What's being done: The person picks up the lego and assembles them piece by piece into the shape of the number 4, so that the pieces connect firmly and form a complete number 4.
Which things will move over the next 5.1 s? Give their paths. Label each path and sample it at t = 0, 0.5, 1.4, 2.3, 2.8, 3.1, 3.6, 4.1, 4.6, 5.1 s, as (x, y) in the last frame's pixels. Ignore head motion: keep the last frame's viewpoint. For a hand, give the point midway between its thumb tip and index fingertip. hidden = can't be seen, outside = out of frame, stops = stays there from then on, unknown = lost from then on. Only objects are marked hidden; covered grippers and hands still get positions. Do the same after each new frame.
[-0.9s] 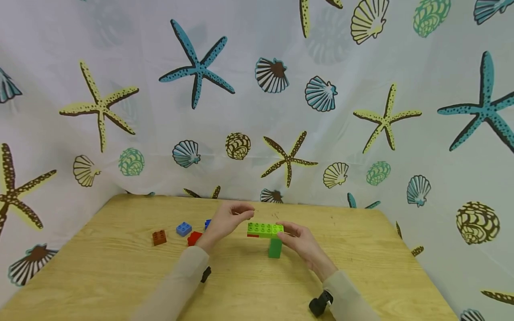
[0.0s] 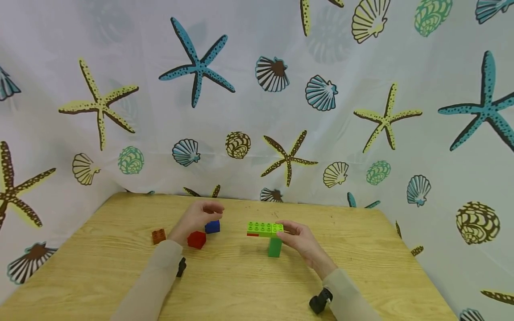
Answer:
dark blue square brick: (213, 226) (213, 226) (216, 219) (237, 210) (247, 209) (256, 212) (268, 214) (276, 220) stops
left hand: (214, 207) (208, 211) (211, 209) (229, 201) (236, 200) (245, 204) (254, 206) (263, 210) (263, 213) (265, 214)

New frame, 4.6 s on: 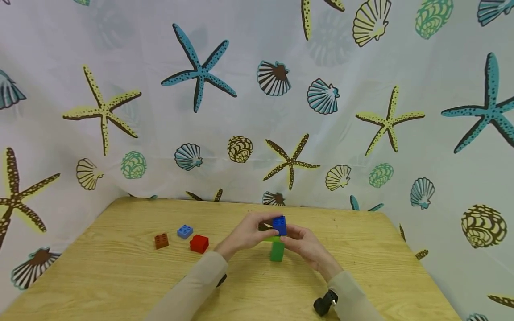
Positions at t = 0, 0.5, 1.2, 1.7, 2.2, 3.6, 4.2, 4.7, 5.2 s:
red square brick: (199, 243) (199, 243) (199, 243) (199, 243) (199, 243) (201, 247) (201, 246) (204, 240) (213, 228)
left hand: (266, 217) (267, 218) (268, 219) (266, 216) (250, 210) (199, 232) (197, 237) (201, 230) (212, 224)

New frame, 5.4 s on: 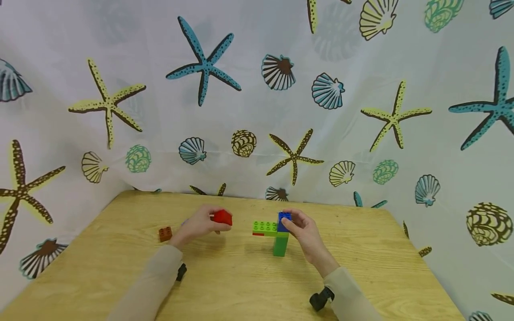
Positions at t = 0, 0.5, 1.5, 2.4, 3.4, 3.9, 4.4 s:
red square brick: (222, 218) (237, 214) (256, 215) (260, 221) stops
left hand: (221, 215) (232, 207) (247, 207) (249, 216) (251, 208) stops

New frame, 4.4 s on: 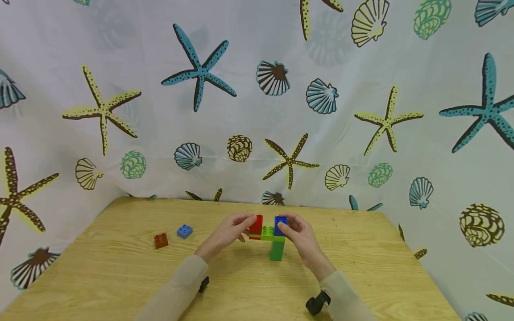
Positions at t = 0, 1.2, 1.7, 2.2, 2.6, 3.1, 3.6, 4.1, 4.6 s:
brown flat square brick: (161, 240) (161, 240) (161, 240) (161, 240) (161, 240) (163, 240) (163, 237) (167, 225) (180, 215)
left hand: (244, 212) (203, 215) (177, 214) (168, 215) (164, 224) (162, 231) (164, 228) (170, 217) (182, 208)

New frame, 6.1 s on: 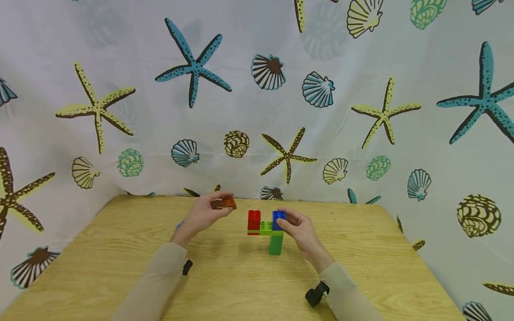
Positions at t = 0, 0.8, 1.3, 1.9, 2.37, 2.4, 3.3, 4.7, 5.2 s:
brown flat square brick: (228, 203) (251, 204) (263, 205) (275, 212) stops
left hand: (223, 198) (242, 199) (252, 199) (262, 206) (263, 206) (263, 206) (265, 207) (218, 196) (199, 203)

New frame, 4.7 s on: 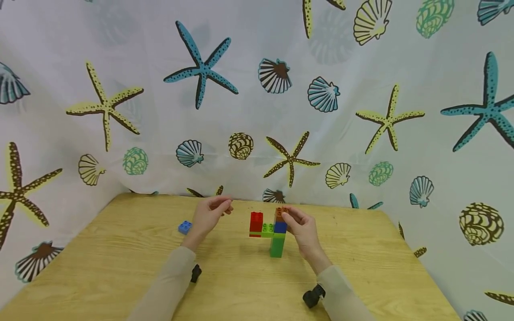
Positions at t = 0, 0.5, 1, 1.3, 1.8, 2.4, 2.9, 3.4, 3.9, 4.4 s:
light blue flat square brick: (185, 227) (185, 227) (185, 227) (185, 227) (189, 227) (198, 219) (212, 213) (227, 210) (236, 208) (248, 207)
left hand: (222, 197) (203, 203) (187, 208) (184, 213) (184, 219) (193, 213) (208, 206) (220, 204) (228, 203) (238, 201)

